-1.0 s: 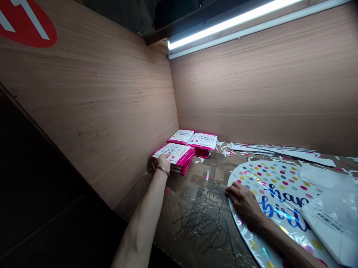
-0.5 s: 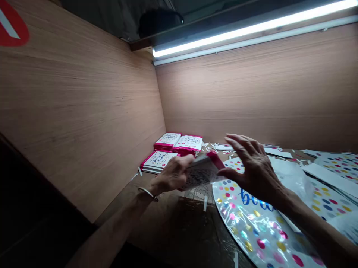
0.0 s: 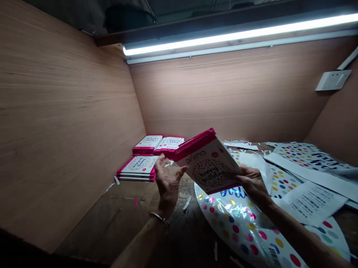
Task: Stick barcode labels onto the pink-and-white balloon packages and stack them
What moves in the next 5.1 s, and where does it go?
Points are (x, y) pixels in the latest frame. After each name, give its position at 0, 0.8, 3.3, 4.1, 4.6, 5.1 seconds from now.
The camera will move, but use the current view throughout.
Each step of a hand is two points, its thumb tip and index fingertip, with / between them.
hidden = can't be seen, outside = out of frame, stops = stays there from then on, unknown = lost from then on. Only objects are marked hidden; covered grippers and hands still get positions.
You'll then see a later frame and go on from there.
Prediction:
stack of pink-and-white balloon packages: (208, 162) (229, 181) (199, 188) (203, 198) stops
white paper band: hidden hidden (204, 141) (204, 144) (206, 135) (200, 182)
right hand: (229, 176)/(225, 172) (233, 198)/(225, 190) (208, 140)/(209, 142) (210, 143)/(212, 145) (208, 133)/(207, 135) (205, 180)/(210, 182)

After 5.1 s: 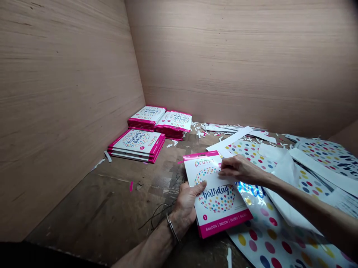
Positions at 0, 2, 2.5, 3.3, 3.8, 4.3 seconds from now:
stack of pink-and-white balloon packages: (215, 194) (199, 248) (208, 210) (179, 246) (179, 254) (177, 260)
white paper band: (211, 173) (205, 239) (211, 210) (169, 231) (170, 242) (173, 242)
left hand: (207, 183)/(207, 176) (193, 253)/(188, 240) (151, 255)/(154, 235) (146, 230)/(150, 232) (149, 238)/(154, 240) (155, 258)/(159, 253)
right hand: (219, 172)/(225, 176) (238, 233)/(225, 246) (235, 230)/(224, 209) (188, 245)/(191, 248) (189, 251)/(185, 241) outside/(175, 244)

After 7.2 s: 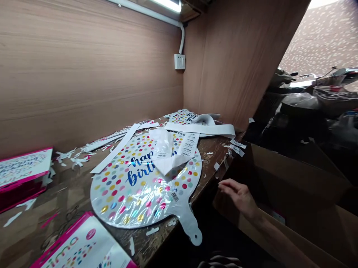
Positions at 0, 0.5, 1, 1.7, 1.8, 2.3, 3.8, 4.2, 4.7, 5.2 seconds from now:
stack of pink-and-white balloon packages: (84, 252) (84, 252) outside outside outside outside outside hidden hidden hidden
white paper band: (89, 257) (89, 257) outside outside outside outside outside hidden hidden hidden
barcode label: (217, 167) (220, 172) (216, 171) outside outside outside hidden hidden hidden hidden
right hand: (220, 187)/(218, 187) (222, 174)/(221, 176) (217, 174)/(217, 171) outside outside outside outside/(100, 267) outside outside outside

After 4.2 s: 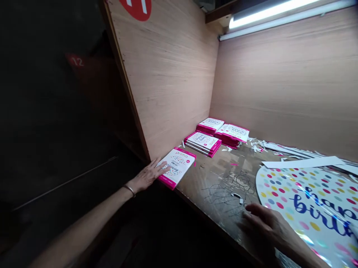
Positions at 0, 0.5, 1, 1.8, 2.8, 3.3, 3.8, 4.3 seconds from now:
stack of pink-and-white balloon packages: (202, 143) (201, 140) (200, 138) (257, 193) (248, 181) (260, 198) (261, 200) (252, 203)
right hand: (246, 212)/(244, 214) (234, 187)/(233, 193) (235, 188)/(233, 193) (278, 208)/(265, 195) (282, 200)/(274, 190) (277, 218)/(266, 206) (273, 218)/(264, 205) (312, 228)/(326, 197)

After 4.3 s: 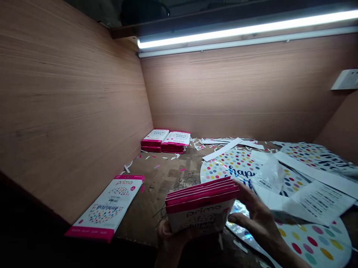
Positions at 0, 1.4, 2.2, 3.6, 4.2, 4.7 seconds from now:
right hand: (231, 213)/(232, 182) (236, 204)/(238, 181) (234, 203)/(239, 186) (235, 204)/(239, 192) (233, 204)/(237, 188) (234, 205)/(237, 189)

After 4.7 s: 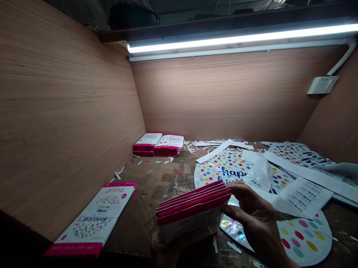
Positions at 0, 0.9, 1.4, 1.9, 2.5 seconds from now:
stack of pink-and-white balloon packages: (193, 214) (189, 214) (188, 201) (192, 196) (182, 198)
single pink-and-white balloon package: hidden hidden (160, 178) (152, 172) (152, 172)
left hand: (189, 235)/(182, 231) (186, 231)/(179, 217) (156, 177)/(159, 177) (173, 175)/(174, 173) (175, 191)/(172, 189)
right hand: (225, 207)/(228, 190) (208, 211)/(206, 196) (197, 183)/(198, 180) (199, 178)/(201, 177) (203, 161)/(199, 154)

